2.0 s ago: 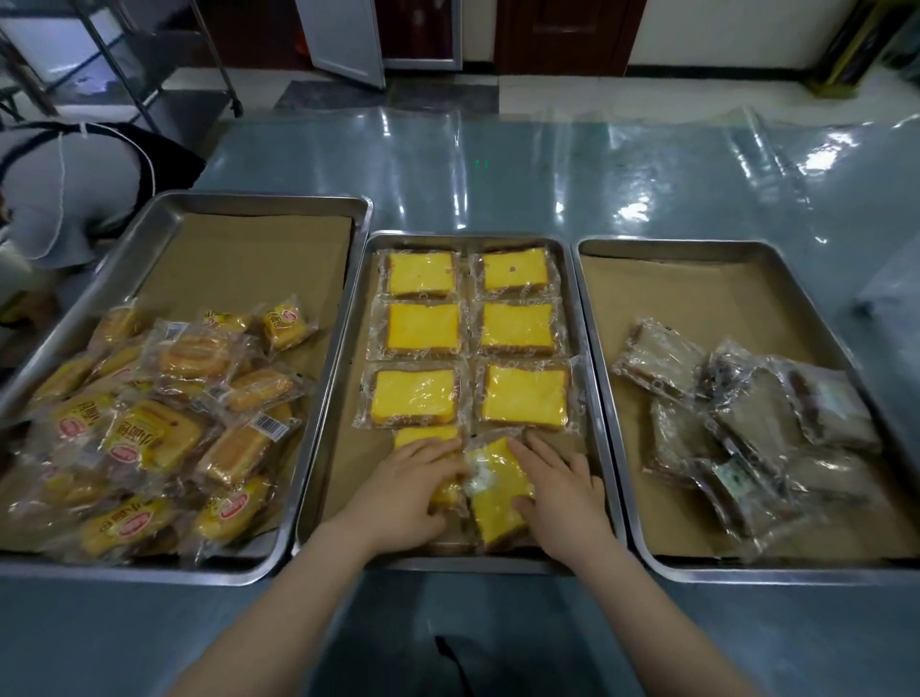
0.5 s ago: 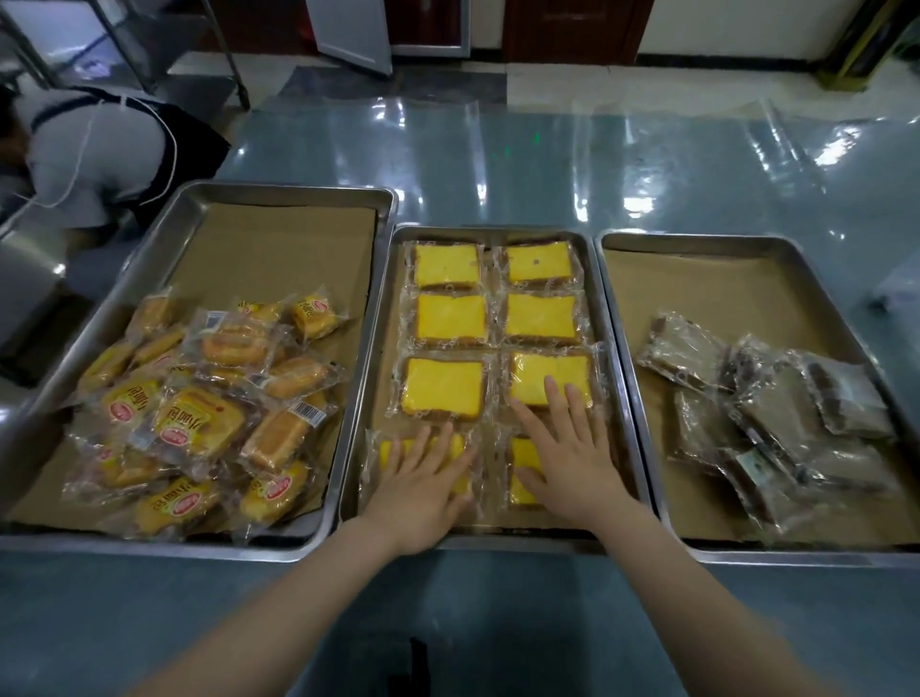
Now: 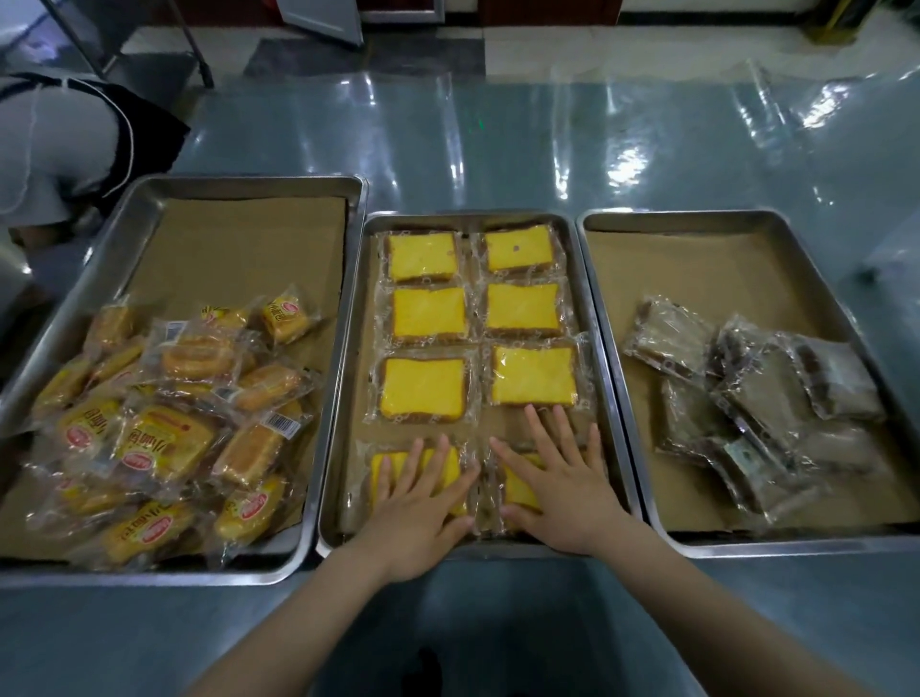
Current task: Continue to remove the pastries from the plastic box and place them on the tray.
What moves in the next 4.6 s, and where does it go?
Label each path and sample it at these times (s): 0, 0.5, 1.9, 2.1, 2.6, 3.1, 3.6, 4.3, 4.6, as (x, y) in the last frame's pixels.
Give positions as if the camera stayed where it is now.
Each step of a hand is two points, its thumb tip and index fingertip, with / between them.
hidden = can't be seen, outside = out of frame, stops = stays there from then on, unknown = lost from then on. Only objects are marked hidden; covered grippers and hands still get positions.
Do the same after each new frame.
left hand: (474, 520)/(481, 461) (464, 429)/(456, 372) (467, 358)/(459, 314) (467, 358)/(457, 314) (465, 287)/(447, 256) (455, 330)/(447, 285) (446, 491)/(437, 424) (459, 508)/(454, 437) (546, 494)/(541, 421)
right hand: (497, 505)/(493, 434) (490, 402)/(498, 346) (482, 344)/(492, 287) (482, 346)/(491, 291) (476, 277)/(490, 243) (498, 320)/(503, 278) (506, 477)/(517, 412) (536, 492)/(550, 433) (650, 486)/(653, 445)

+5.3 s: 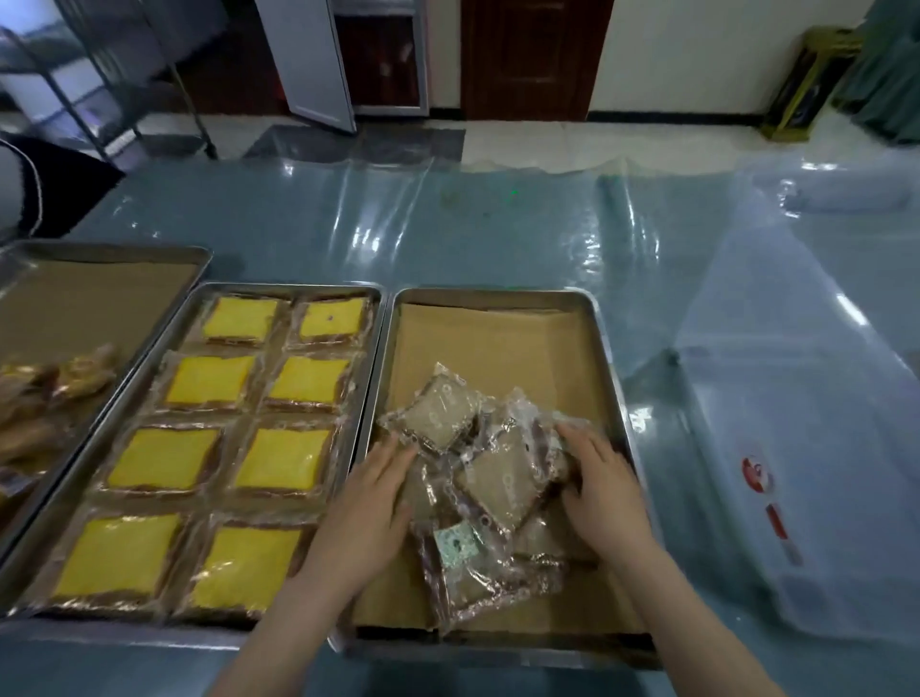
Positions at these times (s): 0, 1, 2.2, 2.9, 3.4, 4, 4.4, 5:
wrapped brown toast slice: (437, 411) (447, 340) (440, 329) stops
wrapped brown toast slice: (575, 448) (537, 353) (545, 329) stops
wrapped brown toast slice: (502, 477) (502, 477) (512, 497) (445, 424) (440, 395) stops
wrapped brown toast slice: (503, 423) (503, 423) (509, 440) (571, 385) (539, 380) (548, 386) stops
wrapped brown toast slice: (427, 489) (427, 489) (427, 489) (427, 489) (427, 489) (427, 489) (427, 489) (452, 490)
left hand: (410, 494)/(413, 430) (453, 366)/(461, 331) (487, 460)/(481, 433) (420, 410)/(416, 409) (425, 369)/(426, 363) (468, 425)/(468, 376) (447, 426)/(439, 374) (405, 504)/(439, 442)
right hand: (573, 484)/(558, 418) (515, 361)/(513, 323) (534, 427)/(536, 413) (593, 397)/(597, 370) (562, 402)/(542, 386) (515, 413)/(525, 370) (532, 425)/(551, 373) (563, 488)/(536, 459)

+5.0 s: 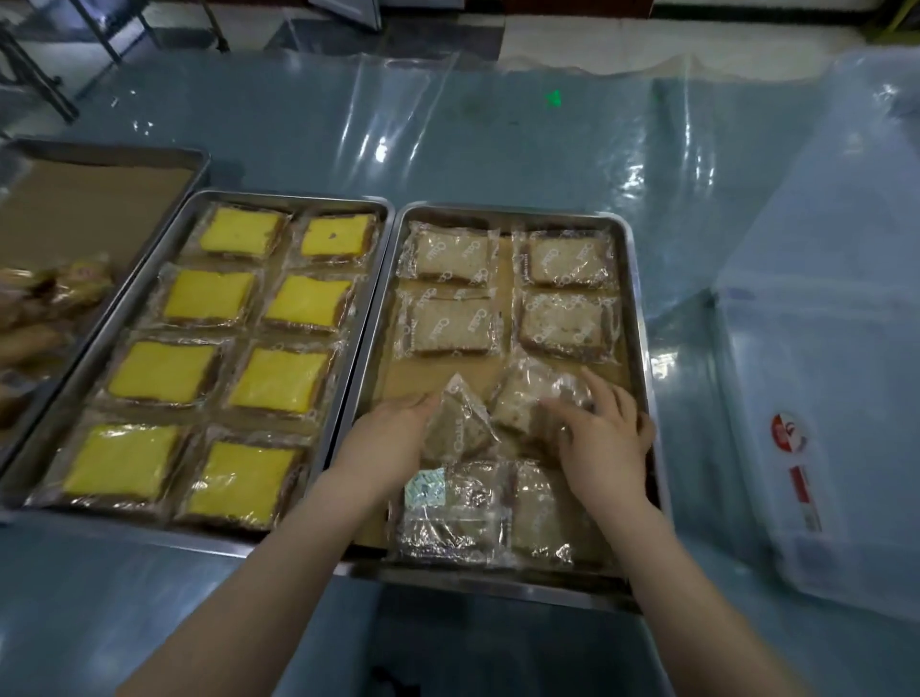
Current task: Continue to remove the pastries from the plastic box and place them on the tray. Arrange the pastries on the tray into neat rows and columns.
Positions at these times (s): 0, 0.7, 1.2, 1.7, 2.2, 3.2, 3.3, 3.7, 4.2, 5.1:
wrapped brown toast slice: (450, 424) (437, 405) (437, 394) (441, 394) (441, 394) (441, 394) (441, 394) (441, 394) (441, 394) hidden
wrapped brown toast slice: (540, 400) (558, 394) (565, 402) (562, 409) (562, 409) (562, 409) (562, 409) (562, 409) hidden hidden
wrapped brown toast slice: (451, 510) (451, 510) (451, 510) (451, 512) (398, 480) (433, 499) (434, 495) (434, 495) (434, 495) hidden
left hand: (400, 434)/(439, 375) (489, 457)/(469, 388) (477, 445)/(467, 380) (447, 496)/(443, 443) (410, 480)/(404, 459) (442, 542)/(427, 465) (413, 538)/(398, 456) (41, 592)/(2, 511) outside outside
right hand: (567, 431)/(541, 399) (531, 443)/(539, 389) (536, 443)/(545, 414) (529, 498)/(538, 436) (505, 526)/(535, 435) (495, 499)/(504, 435) (472, 494)/(468, 436) (161, 536)/(175, 475) outside outside

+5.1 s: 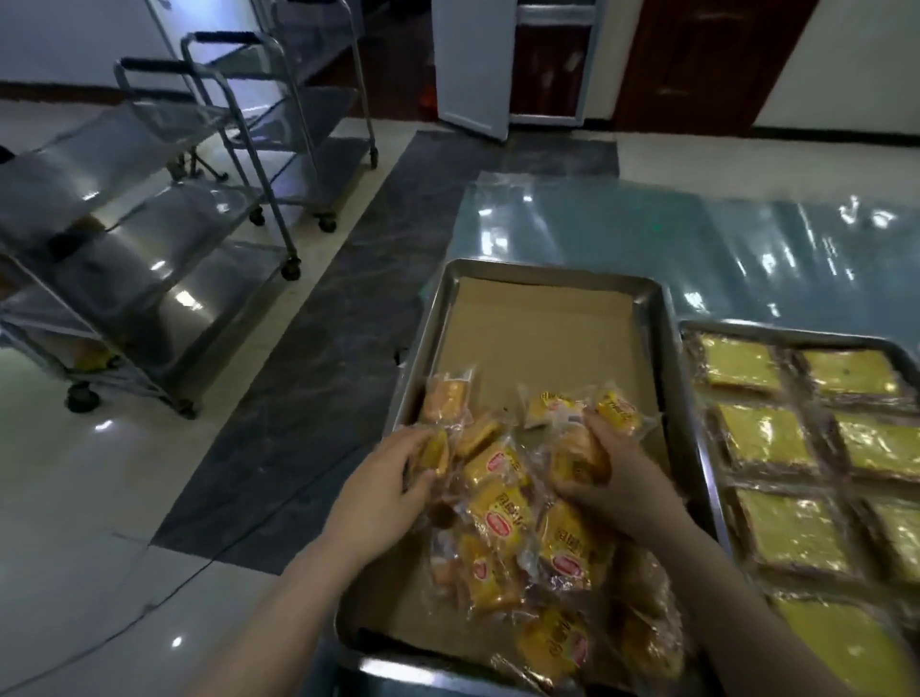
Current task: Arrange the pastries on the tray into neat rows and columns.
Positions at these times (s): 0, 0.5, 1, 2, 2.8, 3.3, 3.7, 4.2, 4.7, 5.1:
small bun in yellow-label wrapper: (615, 412) (585, 395) (533, 331) (473, 292) stops
small bun in yellow-label wrapper: (552, 411) (552, 411) (552, 411) (552, 411) (555, 407) (541, 362) (548, 346) (562, 327) (539, 301) (533, 296)
left hand: (439, 470)/(455, 429) (542, 368)/(544, 333) (517, 334)/(506, 323) (460, 330)/(469, 307) (460, 323)/(469, 303) (461, 324)/(471, 305) (461, 322)/(471, 303) (458, 323)/(471, 310) (461, 326)/(474, 312) (465, 326)/(478, 290)
right hand: (555, 482)/(582, 416) (589, 377)/(598, 367) (552, 331)/(548, 323) (481, 290)/(507, 274) (530, 389)/(535, 385) (521, 369)/(514, 339) (533, 333)/(541, 306) (519, 329)/(529, 308) (523, 315)/(521, 296) (544, 320)/(536, 301)

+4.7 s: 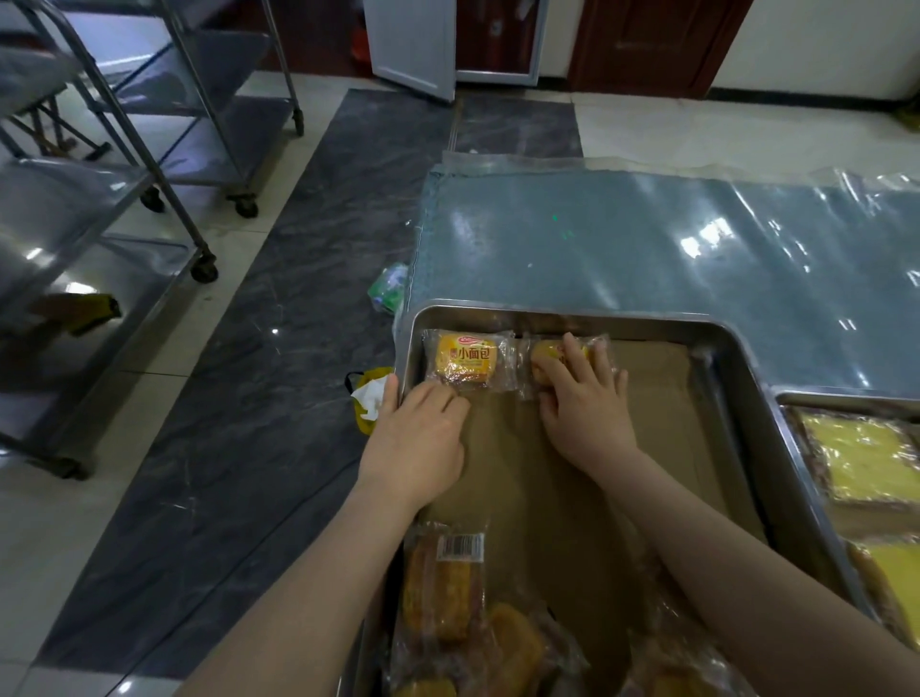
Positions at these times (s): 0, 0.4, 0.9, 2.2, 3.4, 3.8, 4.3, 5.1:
small bun in yellow-label wrapper: (716, 600) (716, 600) (722, 577) (659, 366) stops
small bun in yellow-label wrapper: (441, 588) (441, 588) (441, 588) (441, 588) (459, 574) (461, 541) (465, 511) (451, 475)
small bun in yellow-label wrapper: (678, 681) (678, 681) (678, 681) (678, 681) (717, 598) (643, 503) (641, 500) (629, 509)
left hand: (451, 426)/(468, 396) (458, 424)/(474, 363) (462, 428)/(478, 364) (460, 425)/(476, 367) (512, 642)/(486, 540) (516, 618)/(494, 499) (463, 523)/(480, 489) (509, 522)/(517, 462)
right hand: (541, 388)/(534, 357) (582, 409)/(566, 375) (690, 582)/(685, 505) (607, 401)/(615, 347) (733, 537)/(726, 544) (615, 486)/(629, 425) (619, 514)/(648, 452) (598, 527)/(592, 464)

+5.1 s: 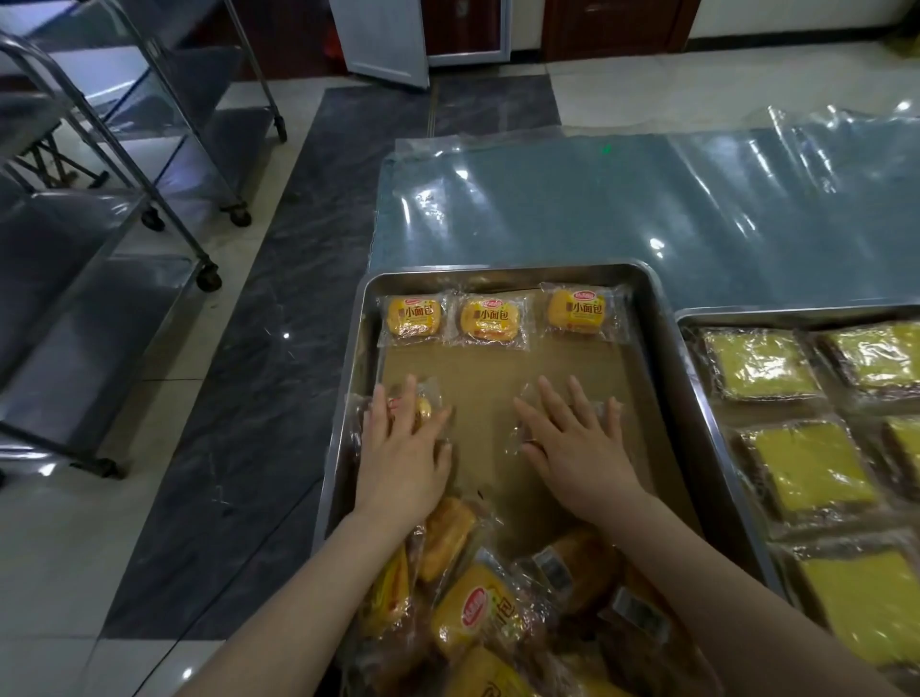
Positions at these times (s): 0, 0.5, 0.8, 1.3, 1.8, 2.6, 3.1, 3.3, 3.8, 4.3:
small bun in yellow-label wrapper: (405, 412) (407, 381) (411, 371) (409, 367) (415, 373) stops
small bun in yellow-label wrapper: (553, 424) (492, 385) (493, 374) (492, 366) (501, 365) stops
small bun in yellow-label wrapper: (447, 535) (447, 535) (447, 535) (447, 535) (453, 521) (533, 604) (564, 496) (595, 446) (581, 429) (591, 358)
small bun in yellow-label wrapper: (388, 589) (388, 589) (388, 589) (388, 589) (393, 555) (364, 580) (364, 580) (383, 549) (395, 530) (390, 501)
left hand: (447, 440)/(451, 392) (456, 418)/(442, 352) (461, 405)/(450, 346) (457, 408)/(451, 356) (407, 586)/(410, 512) (444, 585)/(476, 600) (488, 530)/(479, 492) (409, 559)/(417, 533) (445, 581)/(404, 510) (463, 561)/(401, 473)
right hand: (522, 438)/(517, 389) (465, 407)/(473, 345) (464, 394)/(467, 336) (470, 390)/(477, 331) (470, 527)/(467, 469) (608, 560)/(580, 543) (594, 476)/(603, 456) (613, 462)/(638, 409) (573, 438)/(564, 402) (576, 367)/(585, 342)

